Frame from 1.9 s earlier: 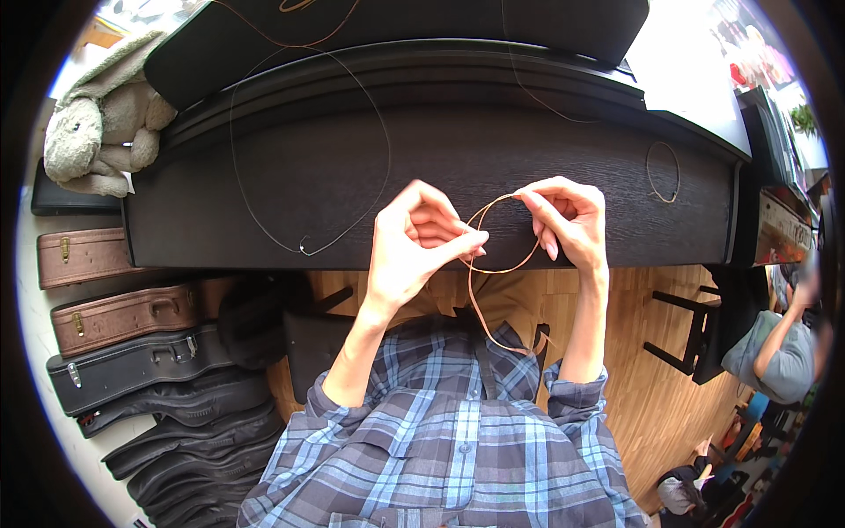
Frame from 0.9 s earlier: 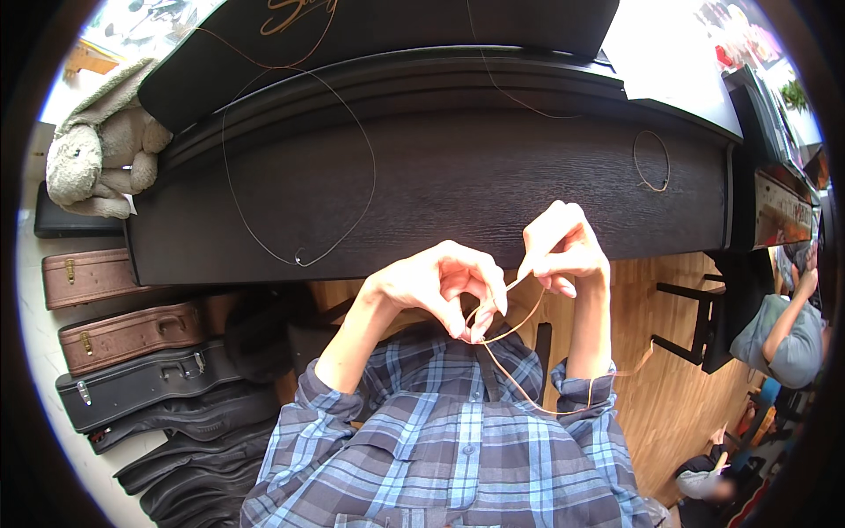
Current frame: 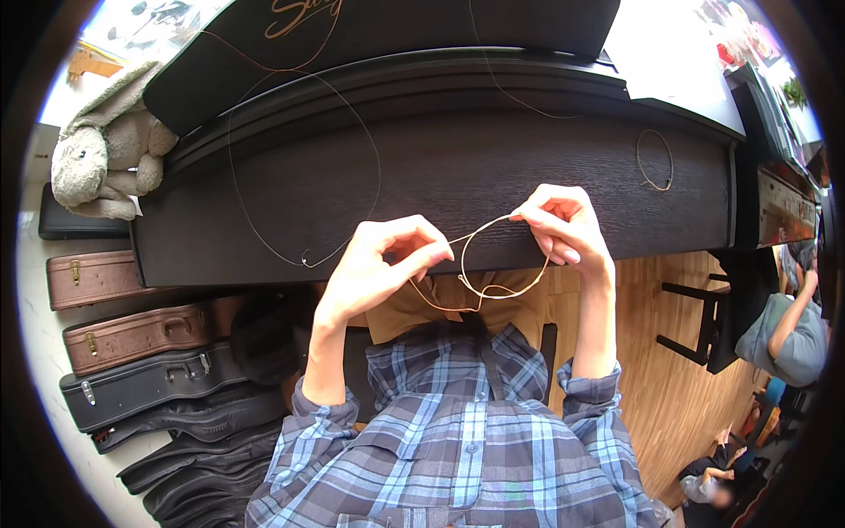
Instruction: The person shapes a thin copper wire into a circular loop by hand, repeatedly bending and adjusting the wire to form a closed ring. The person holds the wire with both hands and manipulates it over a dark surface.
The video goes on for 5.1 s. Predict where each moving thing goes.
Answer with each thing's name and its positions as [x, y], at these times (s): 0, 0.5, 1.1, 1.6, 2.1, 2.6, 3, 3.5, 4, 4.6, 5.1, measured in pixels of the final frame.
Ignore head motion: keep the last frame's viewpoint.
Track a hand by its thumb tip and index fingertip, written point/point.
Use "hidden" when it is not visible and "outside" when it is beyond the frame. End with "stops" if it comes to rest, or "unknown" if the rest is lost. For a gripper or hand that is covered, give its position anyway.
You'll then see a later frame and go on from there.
thin coiled copper wire: [504, 257] [493, 271] [498, 263] [493, 268] [492, 270] [488, 261] [484, 261] [484, 261] [479, 257] stops
left hand: [447, 256]/[444, 254] [424, 257]/[415, 252] [391, 264]/[391, 261] [338, 257]/[372, 274] [388, 314]/[391, 309] [379, 244]/[401, 250] [362, 218]/[361, 241] [371, 235]/[359, 232] [384, 228]/[362, 242] [335, 204]/[377, 213] [385, 230]/[399, 234]
right hand: [523, 210]/[514, 218] [511, 233]/[502, 235] [515, 225]/[508, 226] [507, 230]/[500, 227] [495, 232]/[489, 226] [493, 229]/[486, 223] stops

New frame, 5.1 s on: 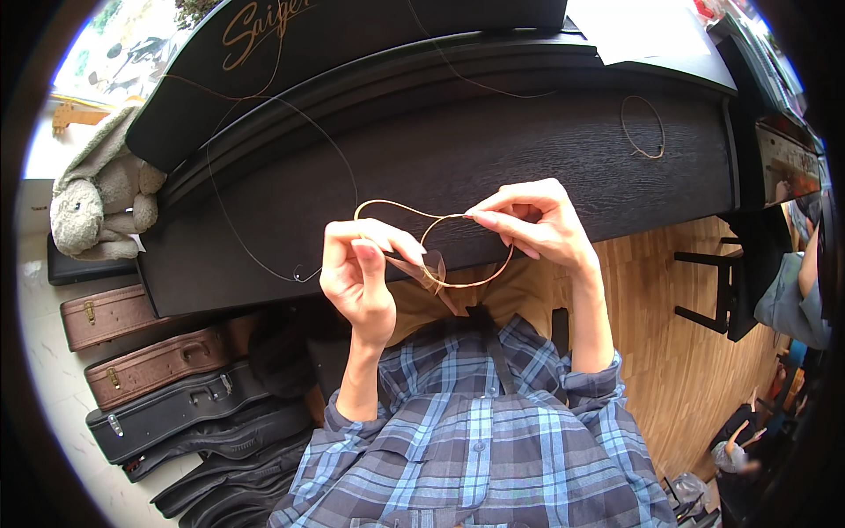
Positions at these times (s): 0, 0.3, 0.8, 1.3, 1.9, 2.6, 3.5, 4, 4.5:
thin coiled copper wire: [466, 251] [471, 247] [480, 254] [474, 251] [475, 252] [476, 253] [481, 228] [468, 211] [454, 219]
left hand: [361, 241]/[379, 242] [357, 266]/[396, 230] [377, 321]/[499, 258] [371, 295]/[458, 286] [436, 305]/[437, 300] [364, 353]/[367, 356] [435, 267]/[457, 257] [376, 287]/[382, 263] [404, 232]/[383, 211]
right hand: [481, 219]/[473, 212] [486, 213]/[476, 207] [492, 206]/[482, 202] [492, 207]/[482, 203] [493, 206]/[482, 207] [491, 208]/[483, 205] [510, 178]/[497, 178] [511, 177]/[502, 171] [495, 197]/[491, 193]

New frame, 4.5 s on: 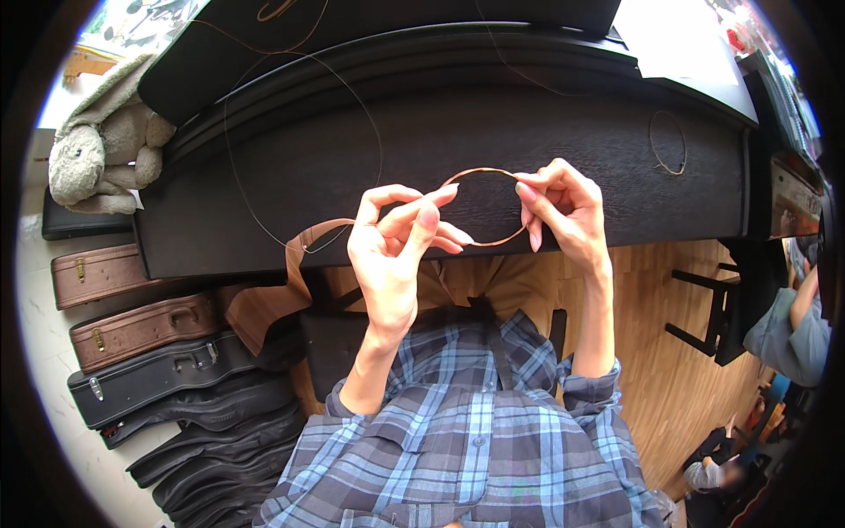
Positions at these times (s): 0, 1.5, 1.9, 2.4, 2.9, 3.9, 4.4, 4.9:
thin coiled copper wire: [481, 206] [487, 209] [485, 205] [485, 202] [465, 173] [505, 176] [512, 197] [550, 183]
left hand: [431, 212]/[408, 188] [392, 232]/[414, 225] [430, 217]/[424, 213] [484, 221]/[483, 209] [491, 204]/[486, 196] [526, 215]/[531, 204] [492, 247]/[495, 254] [451, 280]/[446, 290]
right hand: [522, 189]/[519, 185] [520, 183]/[517, 180] [518, 183]/[515, 180] [517, 182]/[514, 177] [500, 191]/[504, 184] [550, 184]/[548, 184] [558, 174]/[557, 174] [575, 168]/[571, 168]

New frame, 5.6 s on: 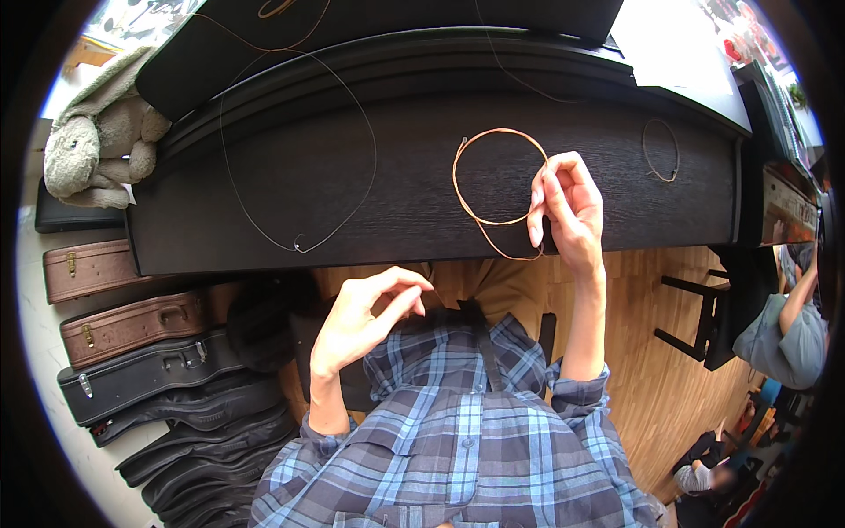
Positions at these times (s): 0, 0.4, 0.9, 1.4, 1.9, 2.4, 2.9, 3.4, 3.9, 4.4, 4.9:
thin coiled copper wire: [500, 177] [498, 178] [454, 147] [447, 154] [449, 154] [454, 161] [460, 187] [494, 194] [499, 198] [482, 187] [472, 201]
left hand: [414, 288]/[425, 284] [449, 188]/[463, 179] [411, 163]/[432, 168] [406, 163]/[425, 168] [412, 166]/[428, 167] [411, 163]/[429, 165] [431, 166]/[440, 155] [457, 176]/[460, 152] [464, 174]/[475, 164] [433, 164]/[453, 160] [417, 172]/[442, 179]
right hand: [547, 176]/[546, 175] [543, 176]/[542, 174] [501, 243]/[500, 229] [522, 243]/[521, 246] [523, 179]/[513, 169] [521, 201]/[511, 192] [498, 259]/[490, 245] [490, 289]/[479, 280] [508, 242]/[509, 228] [514, 231]/[522, 222] [524, 244]/[533, 213]

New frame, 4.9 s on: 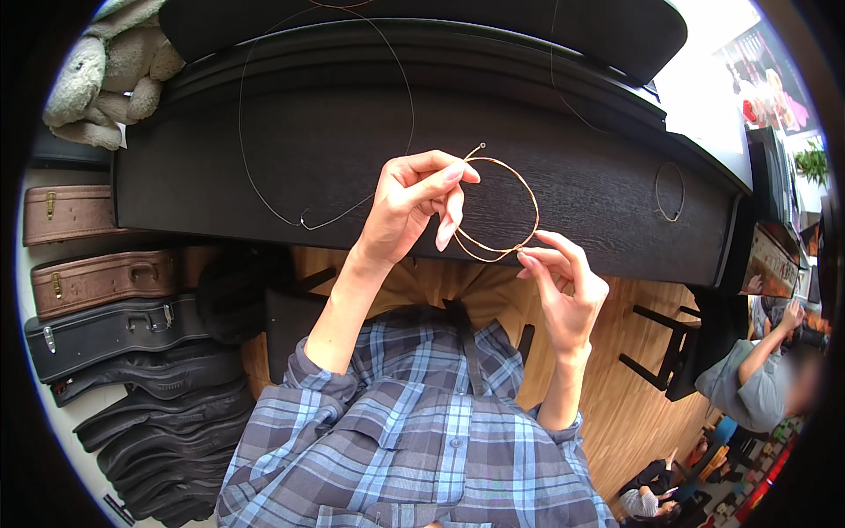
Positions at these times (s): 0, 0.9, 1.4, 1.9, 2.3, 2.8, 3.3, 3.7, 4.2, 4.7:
thin coiled copper wire: [494, 206] [470, 198] [492, 211] [488, 229] [495, 250] [496, 233] [476, 199] [483, 205] [488, 223] [493, 233]
left hand: [450, 166]/[472, 179] [433, 142]/[461, 153] [479, 167]/[480, 174] [478, 192]/[481, 192] [489, 219]/[497, 218] [475, 192]/[483, 193] [441, 153]/[451, 159] [463, 164]/[467, 168] [483, 188]/[484, 184] [487, 208]/[493, 200]
right hand: [531, 255]/[547, 228] [528, 308]/[513, 292] [520, 293]/[519, 269] [499, 249]/[525, 251] [504, 233]/[514, 213] [534, 249]/[525, 244] [540, 286]/[544, 282] [502, 284]/[506, 274] [508, 241]/[505, 229] [504, 236]/[550, 221]

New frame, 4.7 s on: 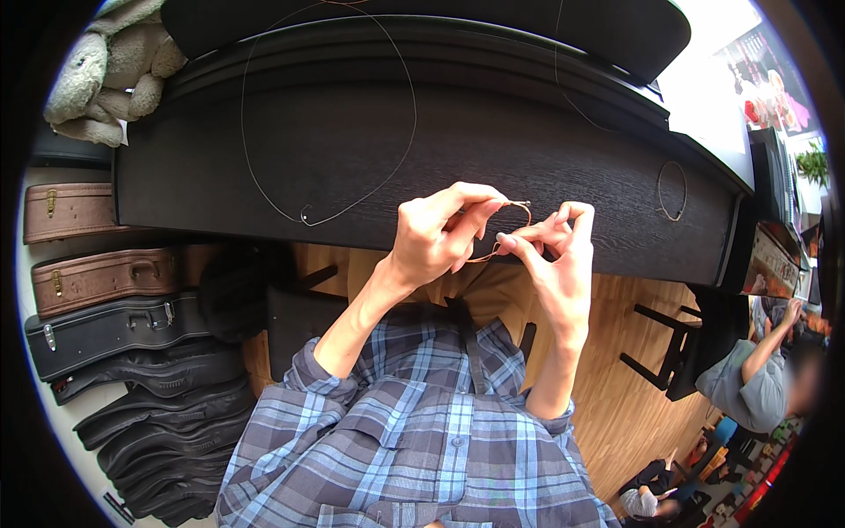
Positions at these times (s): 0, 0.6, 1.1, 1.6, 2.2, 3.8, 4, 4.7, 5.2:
thin coiled copper wire: [496, 231] [503, 242] [494, 235] [506, 218] [503, 218] [506, 216] [507, 208] [497, 211] [497, 215]
left hand: [490, 205]/[497, 198] [493, 213]/[501, 209] [478, 192]/[488, 192] [476, 183]/[485, 188] [487, 179]/[495, 183] [467, 180]/[478, 183] [469, 177]/[478, 180] [470, 165]/[479, 171] [477, 172]/[483, 177]
right hand: [507, 234]/[553, 219] [527, 229]/[549, 203] [535, 249]/[547, 241] [561, 229]/[571, 237] [560, 206]/[585, 198] [506, 235]/[528, 238] [509, 227]/[532, 241] [533, 244]/[532, 249] [523, 245]/[528, 256]

